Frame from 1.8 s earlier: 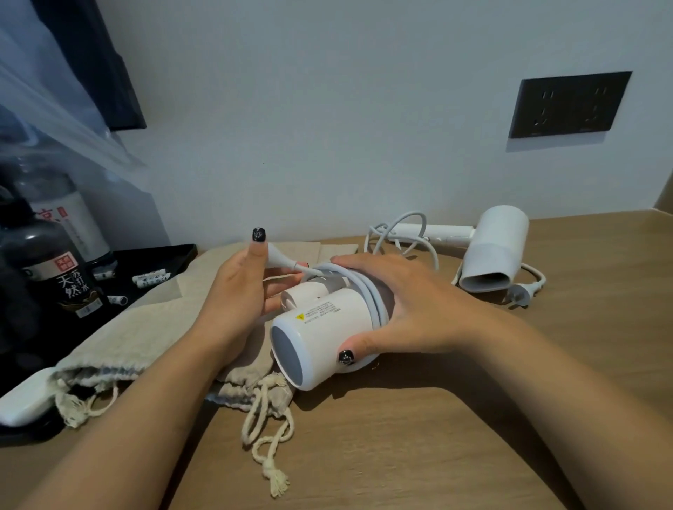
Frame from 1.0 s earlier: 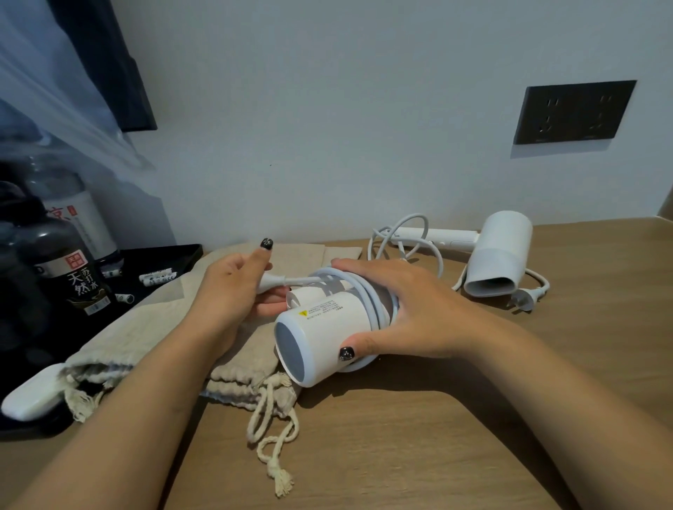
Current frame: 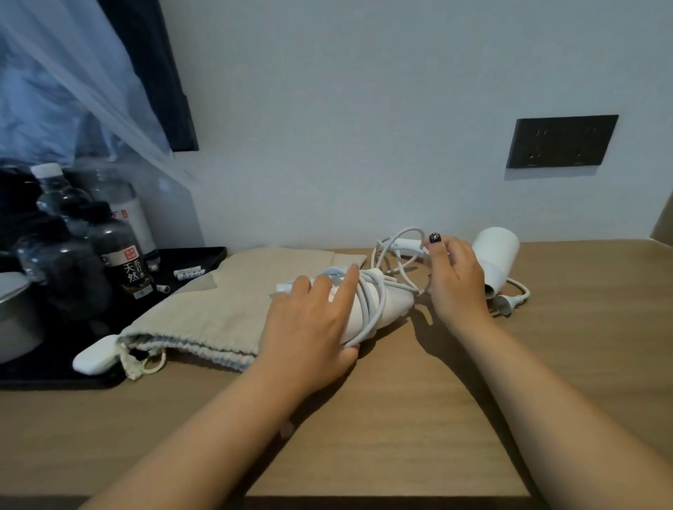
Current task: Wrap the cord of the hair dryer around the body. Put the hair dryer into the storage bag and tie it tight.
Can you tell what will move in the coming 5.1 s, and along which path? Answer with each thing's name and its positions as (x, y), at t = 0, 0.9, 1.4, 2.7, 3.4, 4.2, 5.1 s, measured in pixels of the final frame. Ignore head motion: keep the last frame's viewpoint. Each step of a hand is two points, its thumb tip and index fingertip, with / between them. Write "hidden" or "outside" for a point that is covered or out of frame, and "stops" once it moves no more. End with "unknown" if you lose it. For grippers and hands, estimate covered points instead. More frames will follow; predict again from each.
white hair dryer with wrapped cord: (360, 305) (375, 260) (378, 281) (481, 274) (497, 277) (417, 316) (475, 284)
beige cloth drawstring bag: (226, 303) (226, 303) (226, 303) (226, 303) (226, 303) (258, 286) (342, 301)
left hand: (360, 340)/(352, 258) (360, 266)/(367, 265) (352, 263)/(370, 272) (343, 278)/(336, 274) (408, 264)/(401, 245) (270, 304)/(261, 307) (387, 356)/(365, 310)
right hand: (432, 240)/(422, 254) (404, 251)/(401, 236) (387, 263)/(393, 251) (509, 248)/(489, 251) (523, 251)/(498, 248) (440, 292)/(401, 294) (516, 259)/(460, 253)

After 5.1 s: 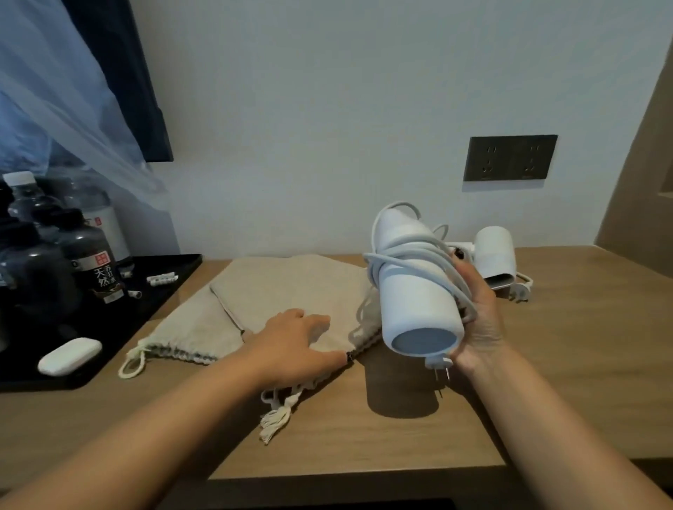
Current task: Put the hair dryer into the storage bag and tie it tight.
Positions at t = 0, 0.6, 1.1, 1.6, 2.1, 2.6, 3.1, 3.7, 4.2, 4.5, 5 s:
white hair dryer with wrapped cord: (417, 282) (398, 298) (365, 361) (370, 406) (351, 371) (333, 378) (327, 367) (347, 341) (351, 321) (349, 305) (321, 331)
beige cloth drawstring bag: (294, 297) (284, 287) (274, 273) (313, 283) (321, 279) (294, 277) (287, 289) (287, 296) (283, 289) (284, 286) (305, 288)
left hand: (346, 352)/(329, 311) (316, 332)/(323, 313) (294, 290)/(298, 291) (297, 265)/(297, 268) (316, 301)/(324, 303) (318, 320)/(321, 326) (338, 418)/(338, 332) (341, 378)/(354, 320) (335, 347)/(334, 321) (331, 329)/(328, 302) (298, 361)/(264, 309)
right hand: (448, 259)/(409, 256) (424, 270)/(389, 270) (381, 328)/(347, 332) (386, 372)/(354, 371) (366, 320)/(355, 327) (350, 334)/(345, 343) (351, 323)/(338, 326) (374, 332)/(375, 313) (385, 334)/(365, 335) (389, 334)/(366, 322) (353, 364)/(356, 292)

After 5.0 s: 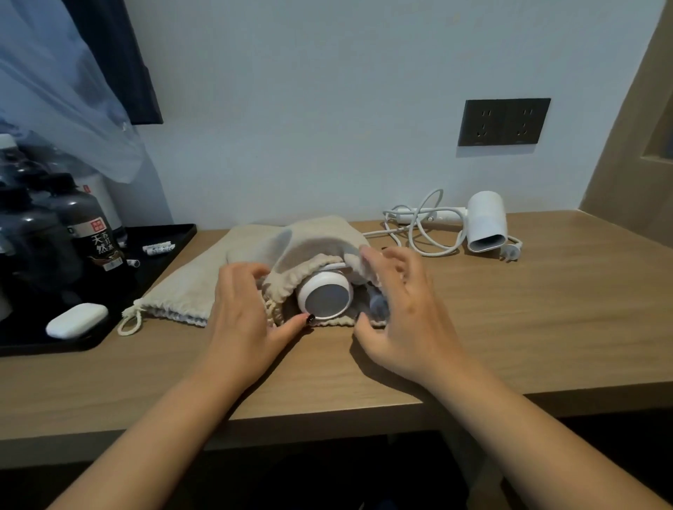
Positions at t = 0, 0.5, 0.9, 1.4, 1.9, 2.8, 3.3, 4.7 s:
white hair dryer with wrapped cord: (326, 288) (347, 276) (383, 270) (348, 289) (327, 269) (338, 270) (325, 264) hidden
beige cloth drawstring bag: (307, 250) (297, 247) (338, 241) (319, 251) (300, 249) (327, 239) (318, 237) (308, 218)
left hand: (304, 317)/(269, 269) (331, 285)/(319, 264) (346, 275)/(350, 259) (316, 307)/(307, 277) (313, 319)/(299, 281) (316, 268)/(327, 212) (287, 271)/(271, 240) (268, 212)/(273, 204)
right hand: (358, 317)/(360, 250) (337, 299)/(352, 240) (398, 279)/(398, 244) (347, 317)/(338, 250) (326, 290)/(328, 238) (361, 262)/(351, 233) (371, 245)/(359, 237) (268, 239)/(266, 233)

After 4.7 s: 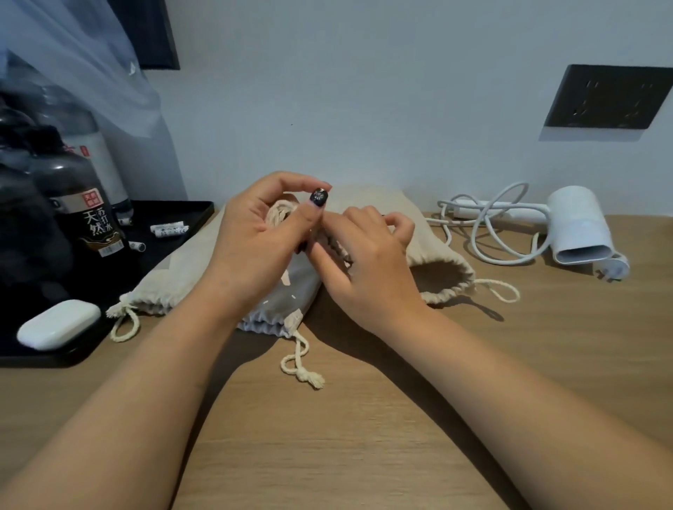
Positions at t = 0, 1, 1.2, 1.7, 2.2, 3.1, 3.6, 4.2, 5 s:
beige cloth drawstring bag: (373, 210) (365, 215) (357, 217) (350, 223) (355, 224) (377, 223) stops
left hand: (319, 198)/(327, 188) (320, 187)/(314, 256) (318, 203)/(312, 259) (273, 222)/(276, 251) (305, 241)/(292, 266) (448, 305)/(431, 267) (454, 271)/(463, 262) (447, 265)/(449, 273) (447, 261)/(450, 263)
right hand: (315, 236)/(311, 225) (349, 252)/(348, 248) (341, 263)/(343, 260) (356, 275)/(356, 271) (379, 286)/(374, 256) (470, 274)/(482, 295) (493, 245)/(492, 275) (463, 252)/(455, 252) (536, 187)/(523, 203)

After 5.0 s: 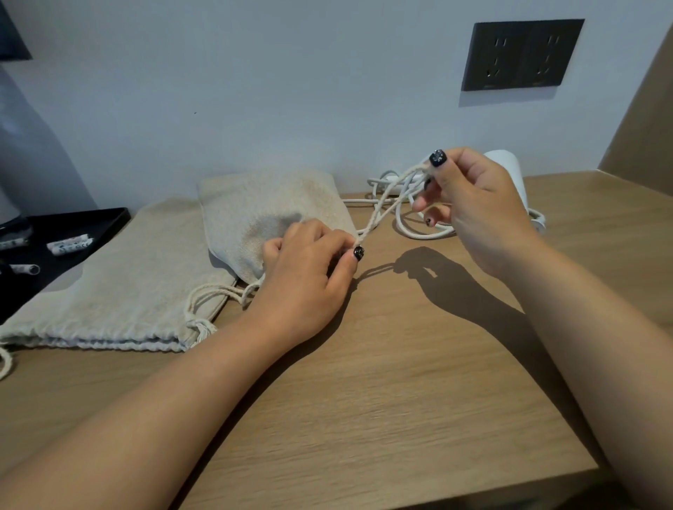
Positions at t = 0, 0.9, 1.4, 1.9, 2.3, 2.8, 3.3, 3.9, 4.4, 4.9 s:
beige cloth drawstring bag: (273, 213) (269, 211) (271, 211) (272, 210) (274, 206) (271, 226) (268, 228) (271, 225) stops
left hand: (355, 246)/(362, 246) (336, 262)/(345, 260) (343, 253)/(344, 263) (332, 260)/(339, 258) (307, 278)/(316, 242) (266, 274)/(258, 289) (272, 274)/(283, 299) (266, 267)/(270, 291) (235, 250)/(230, 280) (228, 245)/(232, 280)
right hand: (432, 156)/(420, 175) (351, 262)/(392, 295) (348, 230)/(365, 254) (409, 213)/(431, 245) (387, 237)/(403, 263) (399, 237)/(400, 274) (385, 267)/(377, 233) (330, 262)/(339, 269) (385, 215)/(404, 267) (385, 222)/(398, 274)

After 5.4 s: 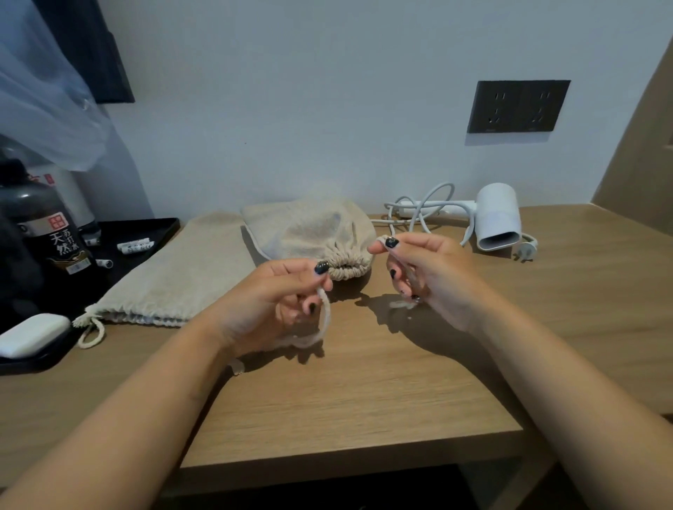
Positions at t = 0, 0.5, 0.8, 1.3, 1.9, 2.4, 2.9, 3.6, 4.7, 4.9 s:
beige cloth drawstring bag: (313, 233) (309, 231) (307, 229) (298, 217) (295, 227) (293, 230) (293, 233) (286, 231) (294, 233) (296, 233)
left hand: (334, 283)/(331, 296) (365, 254)/(364, 260) (328, 253)/(316, 250) (287, 238)/(279, 236) (288, 303)/(289, 295) (262, 297)/(273, 287) (265, 294)/(279, 281) (250, 292)/(252, 296) (245, 260)/(257, 275) (225, 260)/(235, 278)
right hand: (387, 249)/(367, 254) (367, 272)/(363, 281) (381, 256)/(374, 268) (332, 264)/(308, 239) (307, 295)/(306, 288) (313, 275)/(320, 266) (309, 291)/(310, 287) (298, 264)/(282, 249) (407, 233)/(384, 225) (427, 240)/(399, 238)

